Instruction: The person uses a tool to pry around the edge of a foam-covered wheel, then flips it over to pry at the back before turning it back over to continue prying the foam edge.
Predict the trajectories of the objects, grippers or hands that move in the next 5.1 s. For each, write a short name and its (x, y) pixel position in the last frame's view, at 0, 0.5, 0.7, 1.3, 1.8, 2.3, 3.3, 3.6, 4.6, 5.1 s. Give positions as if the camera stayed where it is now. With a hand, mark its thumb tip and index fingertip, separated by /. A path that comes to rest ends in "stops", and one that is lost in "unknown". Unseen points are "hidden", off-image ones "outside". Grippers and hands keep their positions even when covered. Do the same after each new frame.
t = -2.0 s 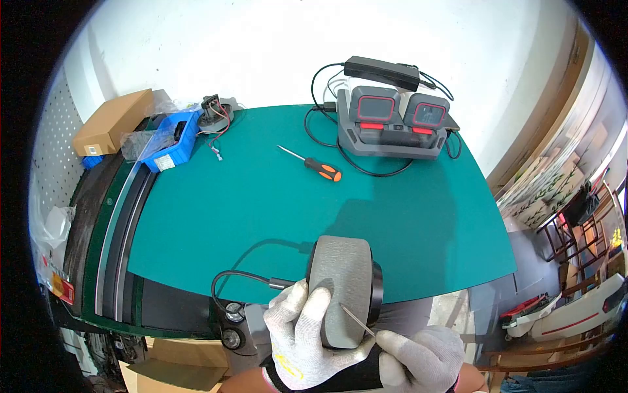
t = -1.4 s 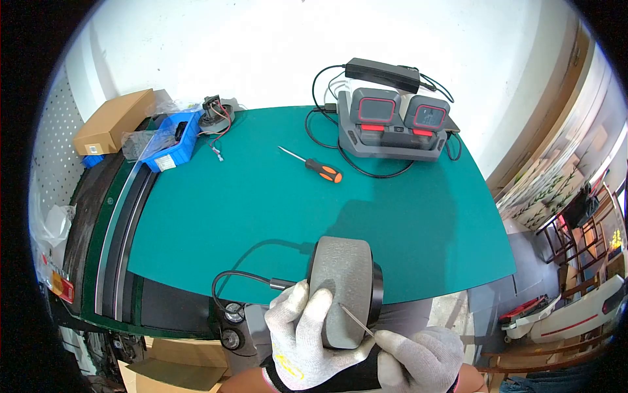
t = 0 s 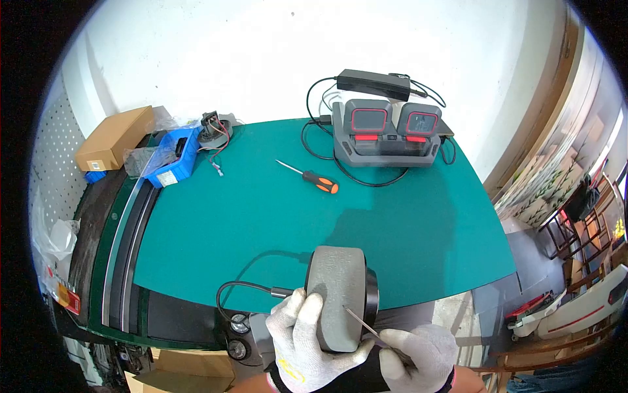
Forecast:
thin metal pry tool: (374, 333) (381, 330) (376, 331) (378, 328) (377, 327) (380, 328) (381, 329) (386, 327) (383, 332) (374, 334)
left hand: (373, 346)/(314, 293) (370, 345)/(310, 296) (373, 349)/(312, 298) (371, 341)/(332, 290) (366, 336)/(338, 292) (363, 336)/(348, 297) (367, 336)/(318, 285) (370, 341)/(304, 286) (369, 335)/(321, 277) (366, 339)/(323, 285)
right hand: (386, 346)/(386, 332) (397, 343)/(394, 330) (394, 344)/(391, 330) (398, 341)/(394, 330) (400, 341)/(392, 332) (398, 339)/(393, 330) (389, 344)/(392, 333) (395, 340)/(397, 326) stops

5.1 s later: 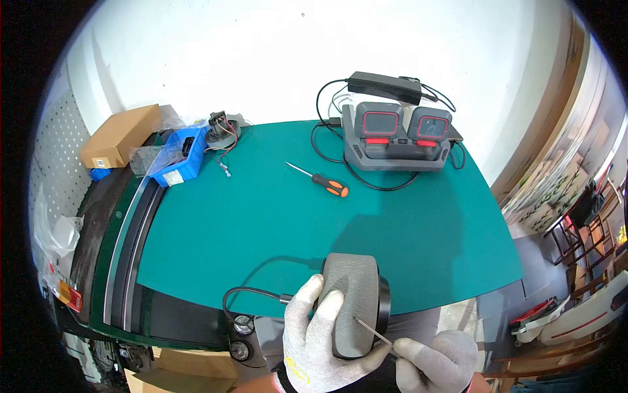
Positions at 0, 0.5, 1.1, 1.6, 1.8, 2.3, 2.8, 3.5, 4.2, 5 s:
left hand: (376, 345)/(337, 292) (376, 345)/(344, 300) (377, 348)/(358, 314) (380, 343)/(356, 299) (377, 344)/(344, 295) (376, 346)/(342, 300) (378, 345)/(347, 301) (381, 345)/(352, 303) (380, 343)/(362, 305) (380, 345)/(349, 296)

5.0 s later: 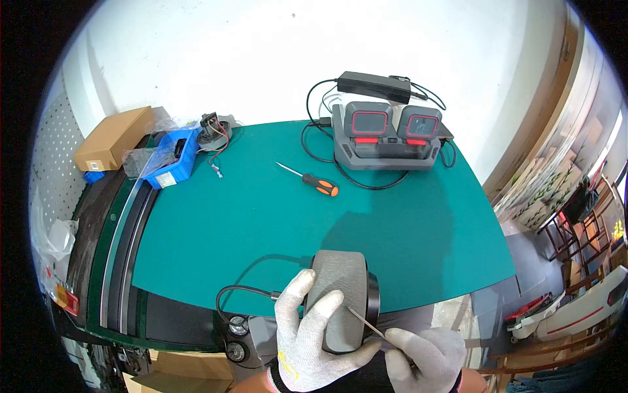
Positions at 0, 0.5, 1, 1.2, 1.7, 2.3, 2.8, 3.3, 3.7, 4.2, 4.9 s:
gray foam-covered wheel with black cable: (348, 298) (348, 297) (348, 297) (350, 296) (341, 287) (343, 298) (340, 296) (343, 289) (346, 281) stops
thin metal pry tool: (378, 332) (378, 332) (377, 331) (377, 331) (375, 331) (380, 330) (391, 334) (378, 339) (390, 331) (379, 330) (379, 330)
left hand: (370, 343)/(336, 293) (370, 342)/(338, 294) (371, 342)/(339, 296) (371, 342)/(339, 294) (369, 339)/(346, 297) (372, 340)/(328, 286) (372, 331)/(305, 270) (368, 342)/(329, 269) (370, 328)/(330, 261) (368, 335)/(334, 271) (367, 337)/(334, 274)

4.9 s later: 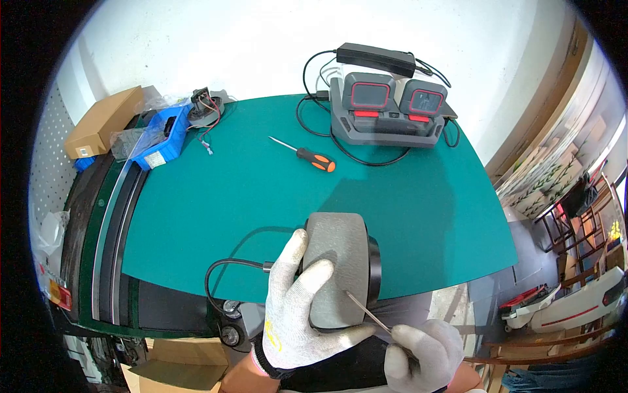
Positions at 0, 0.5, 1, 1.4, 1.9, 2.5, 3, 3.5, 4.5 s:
thin metal pry tool: (382, 325) (380, 323) (380, 323) (369, 311) (369, 314) (371, 319) (379, 319) (381, 319) (374, 332)
left hand: (366, 330)/(331, 260) (368, 330)/(340, 266) (366, 330)/(349, 285) (367, 322)/(349, 277) (372, 326)/(329, 261) (368, 330)/(333, 266) (368, 331)/(335, 269) stops
right hand: (391, 340)/(396, 328) (392, 338)/(396, 326) (393, 336)/(397, 322) (380, 327)/(379, 313) (381, 330)/(380, 317) (389, 338)/(385, 324) (392, 339)/(389, 326) (397, 338)/(394, 324) (391, 350)/(389, 337)

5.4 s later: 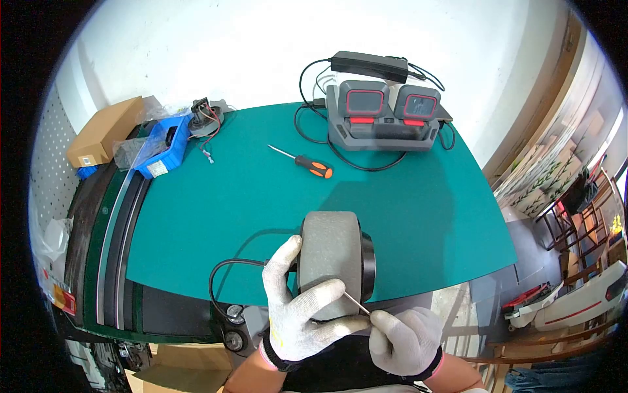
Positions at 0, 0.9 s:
left hand: (364, 329)/(339, 288) (367, 333)/(329, 275)
right hand: (381, 324)/(372, 316) (392, 337)/(385, 324)

